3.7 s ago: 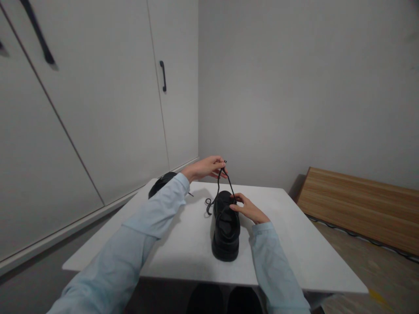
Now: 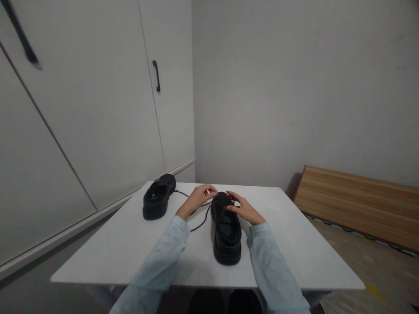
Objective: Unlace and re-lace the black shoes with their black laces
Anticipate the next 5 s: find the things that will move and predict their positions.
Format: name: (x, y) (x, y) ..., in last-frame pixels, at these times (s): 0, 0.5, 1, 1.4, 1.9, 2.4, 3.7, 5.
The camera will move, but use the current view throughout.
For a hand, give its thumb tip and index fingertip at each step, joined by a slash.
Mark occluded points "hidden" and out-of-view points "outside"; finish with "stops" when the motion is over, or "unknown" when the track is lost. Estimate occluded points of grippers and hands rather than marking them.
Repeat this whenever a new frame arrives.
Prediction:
left hand: (217, 194)/(217, 195) (216, 207)/(216, 208) (219, 208)/(219, 203) (214, 207)/(215, 203) (207, 196)/(206, 194) (208, 190)/(210, 188) (213, 194)/(211, 196) (218, 203)/(215, 202)
right hand: (227, 208)/(225, 192) (227, 206)/(224, 204) (223, 208)/(221, 206) (224, 208)/(224, 208) (227, 208)/(226, 208) (230, 198)/(231, 202) (241, 189)/(240, 191) (234, 194)/(234, 196)

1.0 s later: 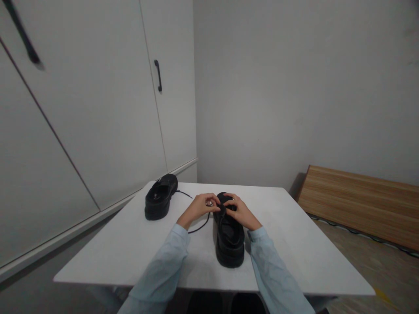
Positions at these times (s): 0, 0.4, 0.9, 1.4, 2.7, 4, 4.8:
black shoelace: (211, 210) (211, 208) (211, 204) (210, 203) (212, 204) (214, 206) (211, 200)
left hand: (219, 210)/(219, 206) (214, 209)/(215, 205) (207, 197)/(206, 196) (208, 192)/(210, 190) (212, 196)/(211, 198) (217, 206)/(214, 204) (218, 206)/(217, 208)
right hand: (223, 210)/(221, 208) (224, 210)/(224, 211) (228, 210)/(226, 211) (230, 201)/(231, 204) (241, 192)/(241, 193) (234, 197)/(234, 198) (229, 204)/(227, 205)

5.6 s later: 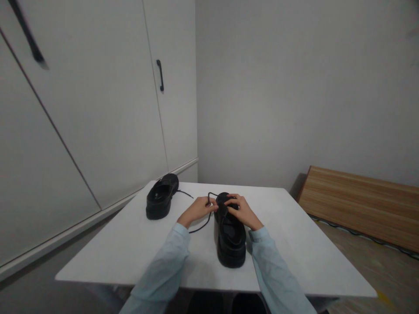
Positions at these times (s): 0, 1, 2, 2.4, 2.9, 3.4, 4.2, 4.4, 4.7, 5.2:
black shoelace: (213, 202) (213, 199) (231, 199) (238, 200) (244, 200) (246, 203) (236, 209) stops
black leather shoe: (230, 231) (229, 231) (226, 232) (223, 232) (220, 232) (221, 232) (227, 231) stops
left hand: (218, 207)/(216, 211) (217, 197)/(215, 204) (215, 195)/(216, 201) (218, 200)/(215, 204) (223, 213)/(228, 207) (222, 212)/(226, 211) (228, 213)/(230, 208) (229, 213)/(232, 209) (231, 214)/(233, 210) (232, 213)/(233, 210)
right hand: (226, 208)/(223, 206) (225, 206)/(224, 207) (252, 186)/(252, 188) (273, 185)/(275, 185) (286, 185)/(288, 187) (275, 186)/(277, 186) (234, 206)/(236, 210) (234, 207)/(236, 205) stops

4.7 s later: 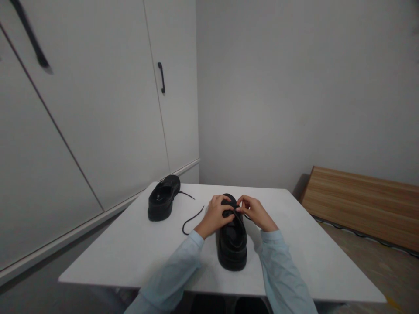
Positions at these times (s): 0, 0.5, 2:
black shoelace: (238, 210) (237, 210) (212, 209)
left hand: (233, 216)/(235, 212) (235, 215)/(235, 212) (205, 187)/(205, 190)
right hand: (236, 209)/(237, 206) (236, 208)/(237, 207) (232, 218)/(230, 201)

